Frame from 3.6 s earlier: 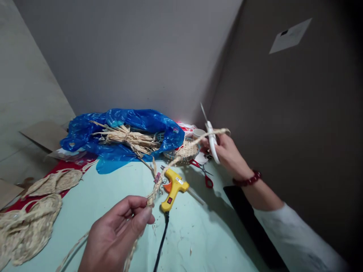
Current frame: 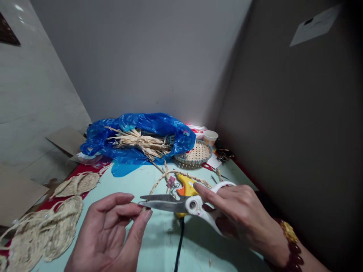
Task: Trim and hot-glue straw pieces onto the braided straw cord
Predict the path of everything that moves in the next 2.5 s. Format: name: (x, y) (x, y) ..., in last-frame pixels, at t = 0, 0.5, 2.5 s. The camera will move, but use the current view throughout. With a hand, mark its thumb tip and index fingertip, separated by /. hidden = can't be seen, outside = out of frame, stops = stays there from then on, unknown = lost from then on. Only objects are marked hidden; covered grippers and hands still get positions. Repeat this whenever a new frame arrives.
white-handled scissors: (193, 205) (191, 204) (191, 184)
braided straw cord: (152, 190) (152, 190) (165, 210)
right hand: (219, 203)/(196, 190) (225, 214)/(194, 197) (189, 206)/(195, 199)

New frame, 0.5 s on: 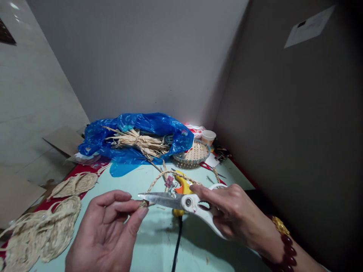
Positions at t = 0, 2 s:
white-handled scissors: (189, 202) (190, 182)
braided straw cord: (150, 189) (163, 208)
right hand: (222, 212)/(193, 196) (188, 204)/(193, 198)

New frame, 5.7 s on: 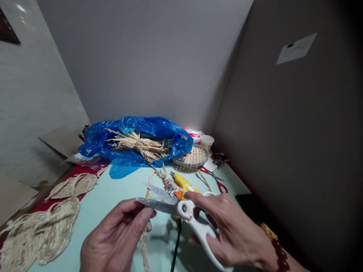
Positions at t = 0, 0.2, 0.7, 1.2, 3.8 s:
white-handled scissors: (185, 209) (185, 209) (186, 208) (187, 210) (207, 168)
braided straw cord: hidden (149, 197) (151, 196) (151, 199) (178, 209)
right hand: (195, 233)/(184, 206) (205, 227)/(186, 201) (206, 226)/(185, 196) (206, 223)/(185, 194) (206, 188)/(205, 174)

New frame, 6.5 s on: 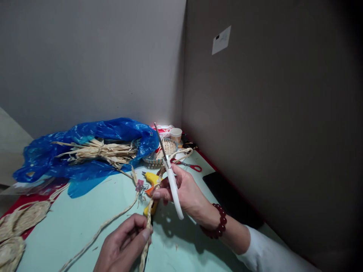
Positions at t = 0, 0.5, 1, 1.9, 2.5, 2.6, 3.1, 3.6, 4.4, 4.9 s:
white-handled scissors: (168, 166) (165, 171) (159, 172) (152, 189) (149, 206) (150, 204) (151, 202) (151, 203) (155, 201) (156, 200)
braided straw cord: (150, 211) (146, 214) (144, 215) (125, 212) (106, 212) (109, 209) (109, 209) (109, 217) (107, 213) (109, 222)
right hand: (149, 197)/(164, 178) (148, 205)/(158, 181) (143, 215)/(153, 188) (152, 214)/(154, 198) (171, 205)/(152, 186) (169, 203)/(153, 184) (172, 202)/(153, 181) (171, 194)/(154, 181) (174, 195)/(155, 180) (172, 188)/(157, 178)

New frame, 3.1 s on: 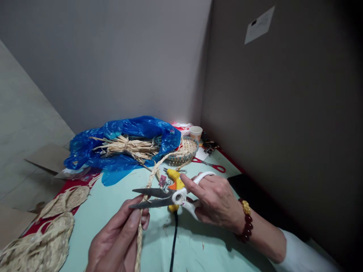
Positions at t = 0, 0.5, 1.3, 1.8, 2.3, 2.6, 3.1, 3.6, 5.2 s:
white-handled scissors: (179, 197) (179, 198) (183, 197) (184, 195) (184, 191) (184, 220) (170, 220) (165, 222) (178, 222)
braided straw cord: (145, 199) (146, 206) (142, 202) (146, 210) (135, 198) (128, 197) (128, 194) (120, 197) (126, 193)
left hand: (146, 208)/(139, 196) (151, 209)/(145, 202) (140, 210)/(134, 198) (150, 212)/(144, 203) (136, 203)/(132, 193) (132, 203)/(127, 193) (125, 203)/(124, 194) (118, 200)/(117, 196) (125, 203)/(126, 199)
right hand: (199, 200)/(180, 177) (199, 191)/(181, 177) (202, 193)/(182, 176) (200, 186)/(184, 175) (201, 242)/(184, 208) (217, 250)/(173, 244) (192, 228)/(167, 250) (177, 265)/(164, 261) (184, 229)/(169, 231)

